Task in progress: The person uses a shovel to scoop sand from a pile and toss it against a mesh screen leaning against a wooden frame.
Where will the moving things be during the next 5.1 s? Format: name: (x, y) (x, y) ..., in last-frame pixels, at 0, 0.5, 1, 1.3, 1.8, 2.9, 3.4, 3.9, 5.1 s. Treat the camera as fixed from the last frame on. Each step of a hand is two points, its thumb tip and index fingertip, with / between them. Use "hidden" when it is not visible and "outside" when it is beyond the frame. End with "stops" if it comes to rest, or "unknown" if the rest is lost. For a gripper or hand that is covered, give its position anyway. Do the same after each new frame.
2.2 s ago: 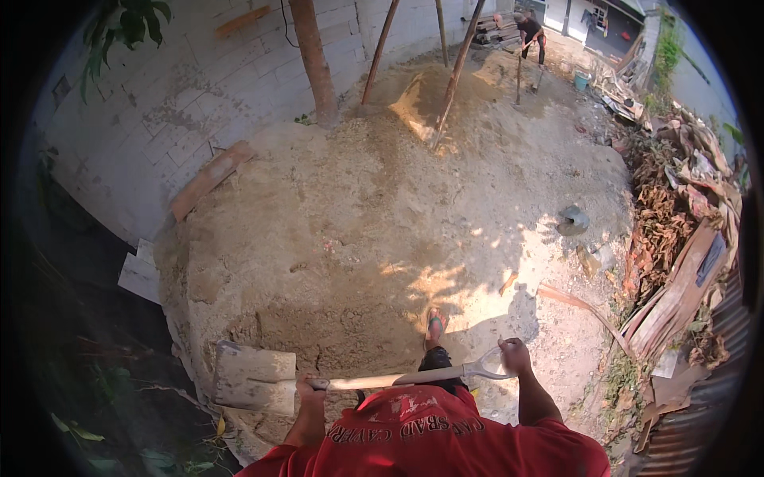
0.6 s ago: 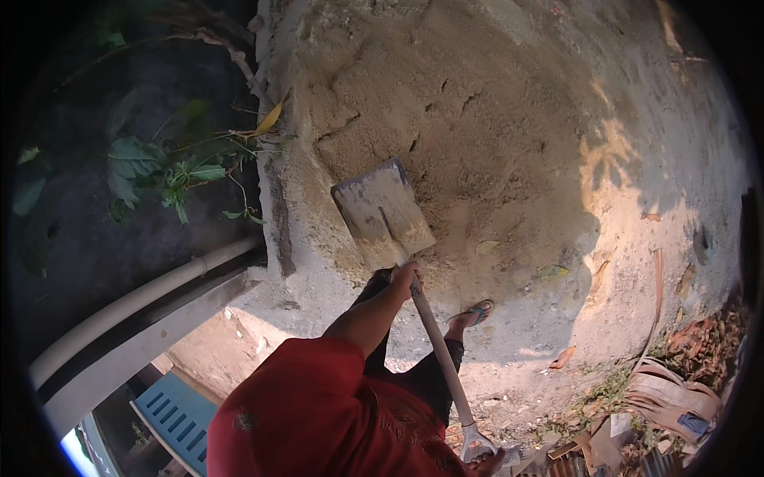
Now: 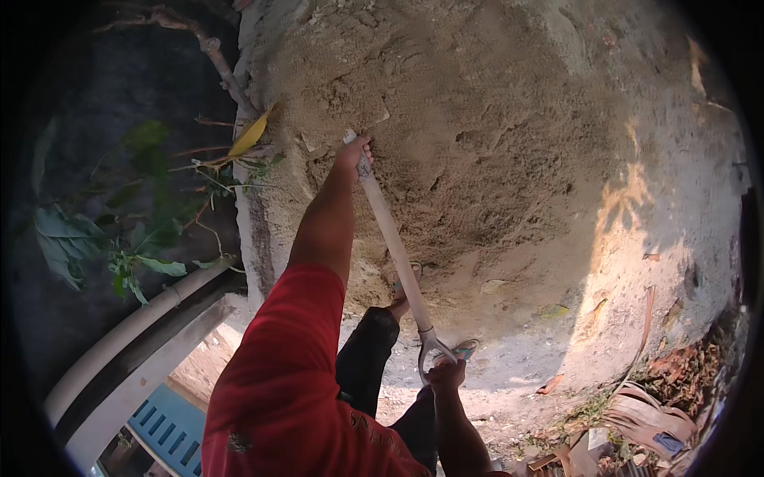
shovel with D-handle: (376, 203) (427, 316) (559, 316) (696, 182) hidden (686, 239) (564, 362) (513, 390) (458, 241)
left hand: (368, 137)/(368, 142) (391, 254)/(388, 266) (475, 246)/(479, 257) (659, 92)/(659, 96) unknown
right hand: (458, 356)/(449, 362) (569, 411)/(556, 421) (663, 358)/(655, 372) (694, 328)/(686, 338) (737, 248)/(732, 244) (708, 299)/(705, 301) (666, 383)/(660, 396) (641, 394)/(635, 406) (559, 366)/(550, 379)

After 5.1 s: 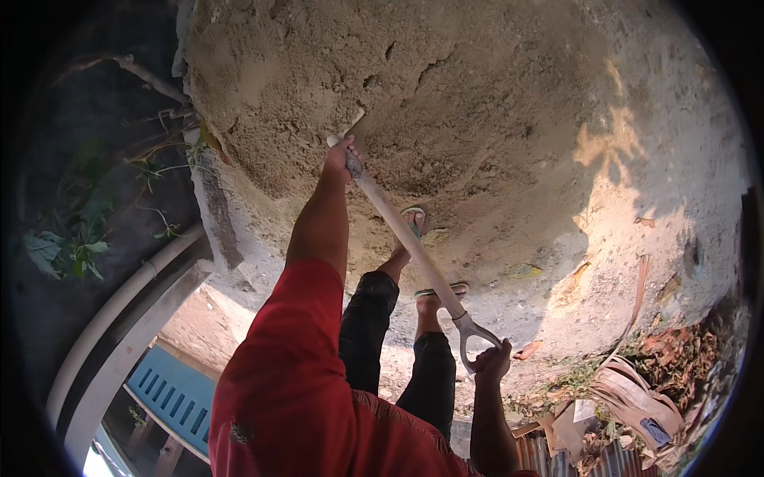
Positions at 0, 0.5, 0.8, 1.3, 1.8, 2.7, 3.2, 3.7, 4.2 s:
shovel with D-handle: (374, 194) (455, 297) (520, 311) hidden hidden hidden hidden hidden hidden
left hand: (352, 137)/(351, 144) (379, 226)/(382, 240) (404, 239)/(413, 249) unknown
right hand: (509, 340)/(496, 354) (638, 363)/(625, 377) (662, 347)/(662, 348) (730, 250)/(719, 246) (737, 236)/(723, 244) unknown

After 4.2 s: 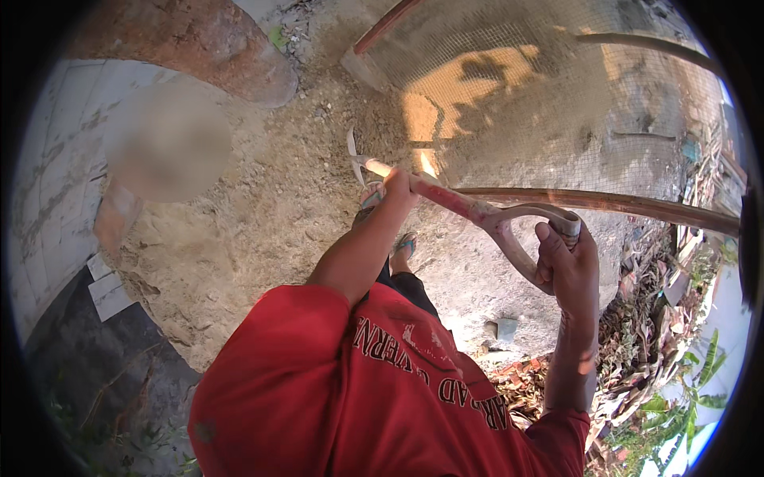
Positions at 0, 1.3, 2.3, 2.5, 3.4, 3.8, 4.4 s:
shovel with D-handle: (430, 190) (460, 162) (502, 174) (651, 187) (451, 154) (639, 178) (546, 237)
left hand: (404, 165)/(402, 167) (440, 117)/(440, 122) (481, 129)/(483, 133) (619, 132)/(617, 145) (430, 124)/(432, 126) (613, 121)/(612, 133) (524, 177)/(522, 184)
right hand: (544, 226)/(543, 223) (672, 305)/(645, 285) (625, 343)/(636, 295) unknown

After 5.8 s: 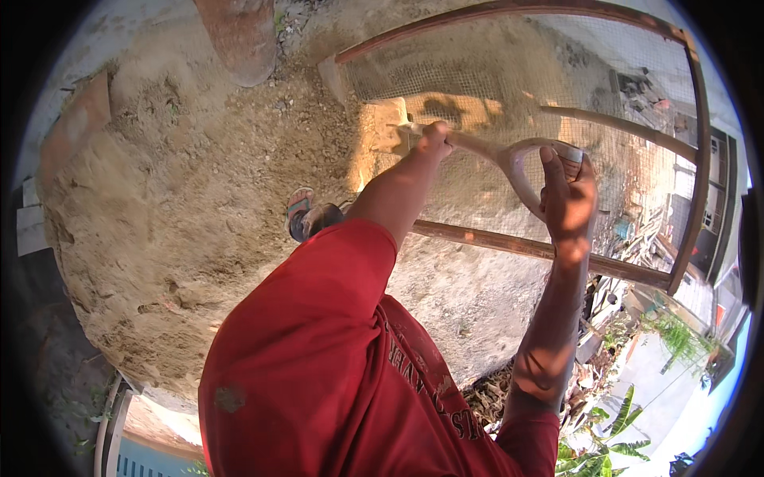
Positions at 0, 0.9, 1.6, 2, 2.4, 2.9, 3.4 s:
shovel with D-handle: (463, 141) (426, 83) (451, 192) (434, 135) (367, 170) (424, 285) (397, 363)
left hand: (447, 122)/(447, 126) (416, 81)/(420, 85) (434, 166)/(432, 169) (424, 119)/(422, 121) (357, 162)/(361, 169) (256, 255)/(256, 254) (342, 299)/(343, 294)
right hand: (554, 151)/(560, 158) (519, 66)/(532, 77) (544, 226)/(544, 226) (515, 170)/(522, 168) (401, 244)/(426, 225) (396, 329)/(409, 305) (373, 390)/(380, 374)

